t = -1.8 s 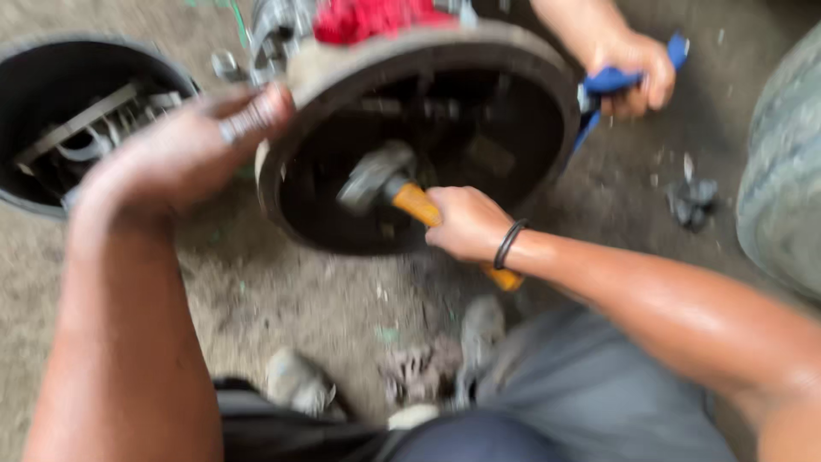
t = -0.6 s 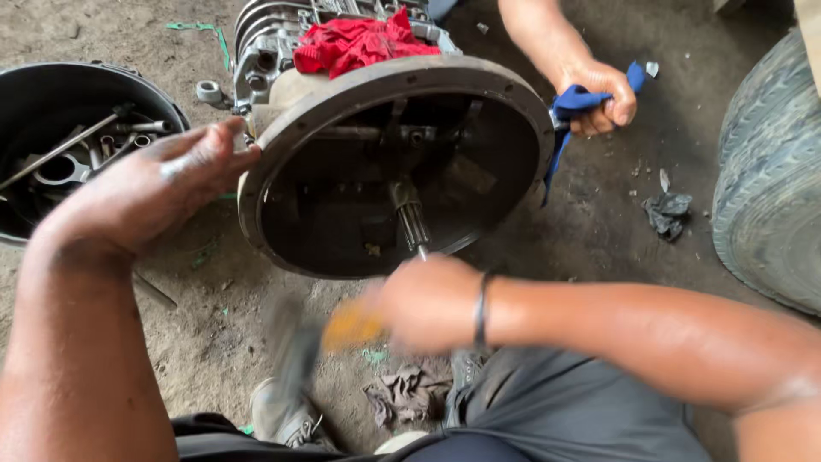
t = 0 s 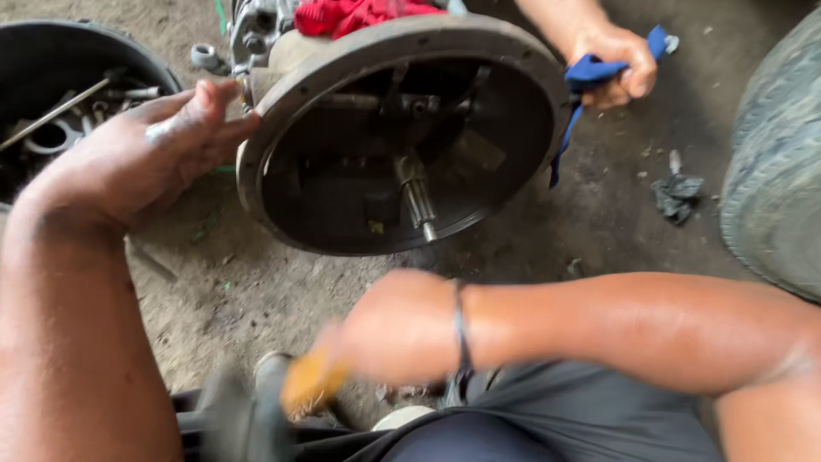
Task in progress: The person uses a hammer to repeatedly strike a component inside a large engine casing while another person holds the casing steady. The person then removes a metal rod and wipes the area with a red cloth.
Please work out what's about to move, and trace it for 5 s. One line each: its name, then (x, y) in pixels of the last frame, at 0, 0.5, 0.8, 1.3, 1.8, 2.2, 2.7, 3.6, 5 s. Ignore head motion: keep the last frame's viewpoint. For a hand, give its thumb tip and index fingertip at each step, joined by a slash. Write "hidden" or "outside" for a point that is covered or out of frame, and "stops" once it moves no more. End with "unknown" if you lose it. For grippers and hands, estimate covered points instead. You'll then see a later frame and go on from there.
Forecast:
hammer with orange handle: (293, 391) (332, 334) (382, 188) (328, 346) (311, 448) (332, 327) (389, 239) (326, 367) (405, 214)
left hand: (218, 101)/(240, 101) (216, 107)/(248, 106) (226, 109)/(252, 111) (216, 108)/(255, 110) (211, 116)/(249, 116) (195, 108)/(240, 118) (186, 97)/(231, 112) (211, 116)/(240, 113) (190, 99)/(242, 126)
right hand: (384, 355)/(354, 344) (408, 327)/(380, 311) (415, 246)/(398, 235) (393, 320)/(375, 317) (380, 391)/(350, 385) (405, 324)/(380, 307) (425, 262)/(417, 251) (385, 327)/(361, 327) (441, 257)/(436, 242)

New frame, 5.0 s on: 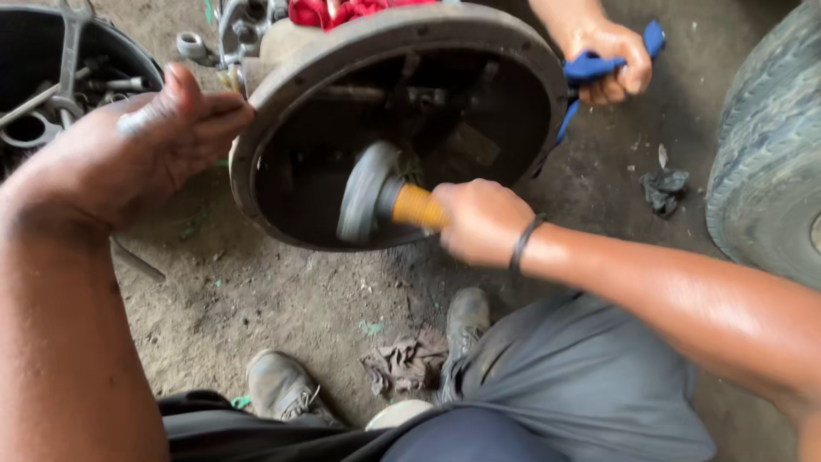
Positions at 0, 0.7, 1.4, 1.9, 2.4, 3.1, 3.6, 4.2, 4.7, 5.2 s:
hammer with orange handle: (403, 203) (316, 333) (304, 446) (318, 386) (363, 230) (397, 299) (406, 331) (419, 323) (424, 315) (420, 308)
left hand: (178, 81)/(233, 111) (181, 94)/(236, 122) (214, 102)/(242, 111) (197, 101)/(234, 120) (194, 100)/(236, 118) (221, 84)/(242, 105) (378, 153)/(345, 132) (369, 154)/(358, 154) (374, 197)/(373, 195) (365, 194)/(358, 176)
right hand: (440, 246)/(435, 232) (398, 314)/(369, 300) (349, 409)/(335, 401) (401, 350)/(354, 349) (421, 261)/(400, 247) (459, 318)/(450, 301) (428, 365)/(436, 352) (439, 338)/(434, 334) (430, 329)/(434, 319) (427, 319)/(432, 315)

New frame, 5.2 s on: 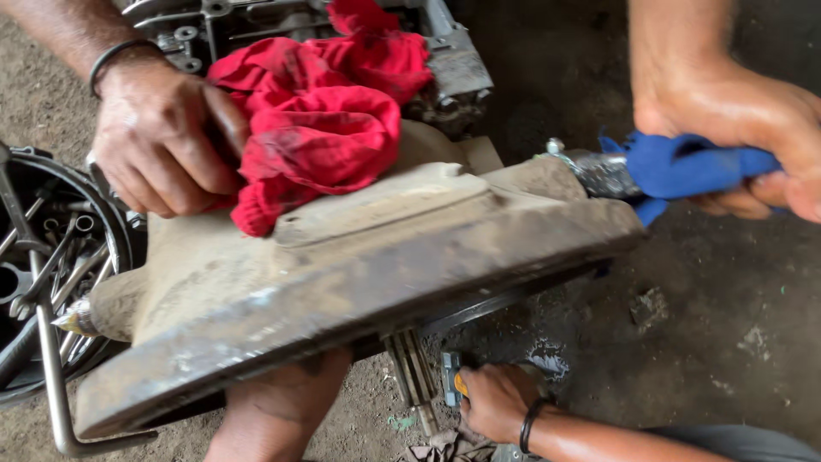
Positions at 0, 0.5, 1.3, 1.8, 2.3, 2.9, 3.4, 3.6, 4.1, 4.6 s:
hammer with orange handle: (457, 381) (457, 378) (454, 380) (445, 382) (448, 382) (443, 385) (453, 376) (447, 382) (444, 381) (441, 396)
left hand: (339, 328)/(327, 298) (327, 290)/(300, 300) (345, 281)/(319, 258) (346, 271)/(324, 249) (344, 269)/(320, 249) (341, 267)/(331, 237) (353, 274)/(334, 248) (364, 281)/(348, 255) (352, 277)/(355, 243) (341, 248)/(295, 221)
right hand: (465, 401)/(473, 389) (465, 396)/(472, 385) (460, 394)/(465, 378) (449, 395)/(459, 381) (450, 393)/(453, 370) (455, 392)/(466, 378) (487, 385)/(480, 363) (469, 392)/(475, 376) (465, 386)/(470, 374) (450, 389)/(457, 369)

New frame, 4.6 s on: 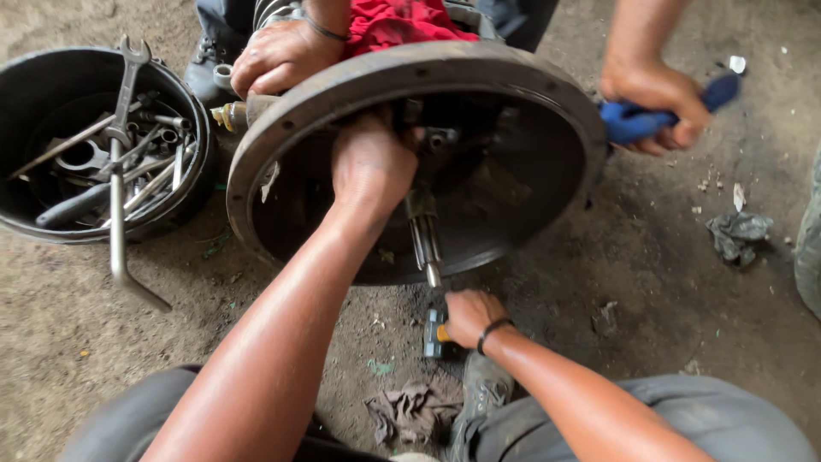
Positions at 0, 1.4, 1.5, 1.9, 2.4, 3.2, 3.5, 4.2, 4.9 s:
hammer with orange handle: (440, 334) (442, 353) (443, 353) (444, 351) (442, 354) (434, 359) (433, 360) (435, 363) (443, 365)
left hand: (417, 133)/(391, 121) (413, 173)/(408, 161) (444, 152)/(439, 133) (435, 150)/(437, 134) (430, 166)/(428, 148) (404, 173)/(411, 173) (408, 227)/(408, 236) (393, 263)/(386, 273) (400, 166)/(367, 159)
right hand: (449, 325)/(456, 314) (453, 350)/(452, 338) (453, 348)/(453, 336) (465, 344)/(466, 331) (467, 345)/(468, 334) (453, 355)/(453, 340) stops

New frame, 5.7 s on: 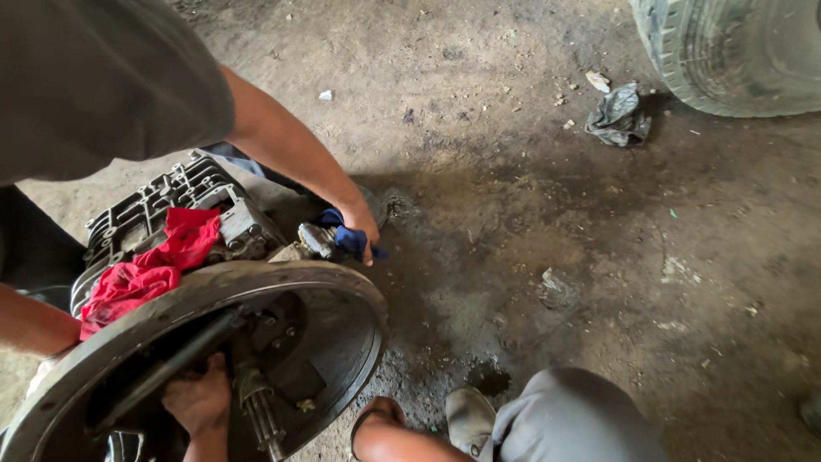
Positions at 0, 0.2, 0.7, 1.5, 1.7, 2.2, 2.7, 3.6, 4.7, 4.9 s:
hammer with orange handle: (381, 451) (382, 452) (384, 454) (362, 459) outside outside outside outside outside outside
short metal rod with greasy tip: hidden hidden hidden hidden hidden (67, 394) (67, 394) hidden (88, 402) (85, 405)
left hand: (221, 354)/(206, 371) (218, 353)/(207, 361) (219, 346)/(203, 356) (213, 355)/(206, 355) (218, 362)/(210, 357) (181, 416)/(163, 400) (181, 408)/(164, 394) outside (68, 443)/(62, 415) (68, 446)/(62, 420)
right hand: (383, 441)/(377, 426) (384, 446)/(378, 431) (383, 445)/(378, 431) (371, 447)/(368, 429) (362, 452)/(361, 435) (342, 454)/(341, 431) (343, 461)/(346, 434) (344, 457)/(357, 435) outside/(348, 443) outside/(347, 444)

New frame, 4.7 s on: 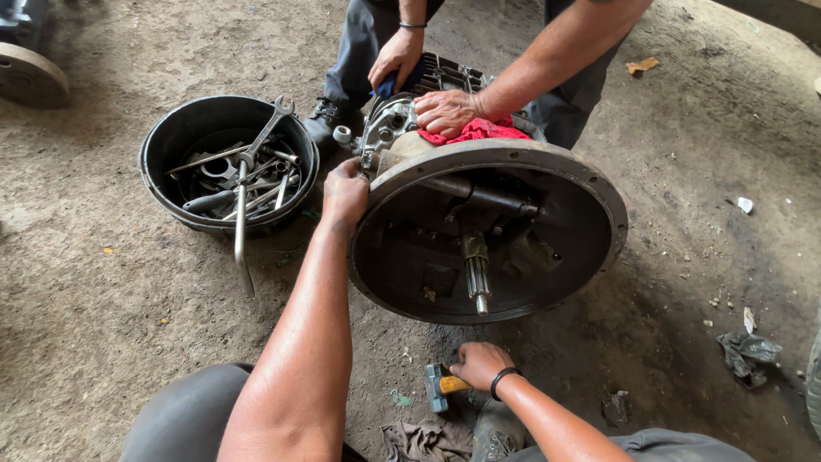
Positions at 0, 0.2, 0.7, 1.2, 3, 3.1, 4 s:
hammer with orange handle: (448, 385) (448, 383) (447, 388) (452, 389) (456, 394) (457, 394) (467, 399)
short metal rod with greasy tip: (364, 164) (363, 164) (342, 165) (329, 187) hidden hidden hidden
left hand: (362, 179)/(365, 158) (362, 181)/(363, 161) (343, 163)/(346, 158) (322, 167)/(332, 190) (260, 206)/(238, 175) (260, 206)/(238, 175) (466, 304)/(467, 259)

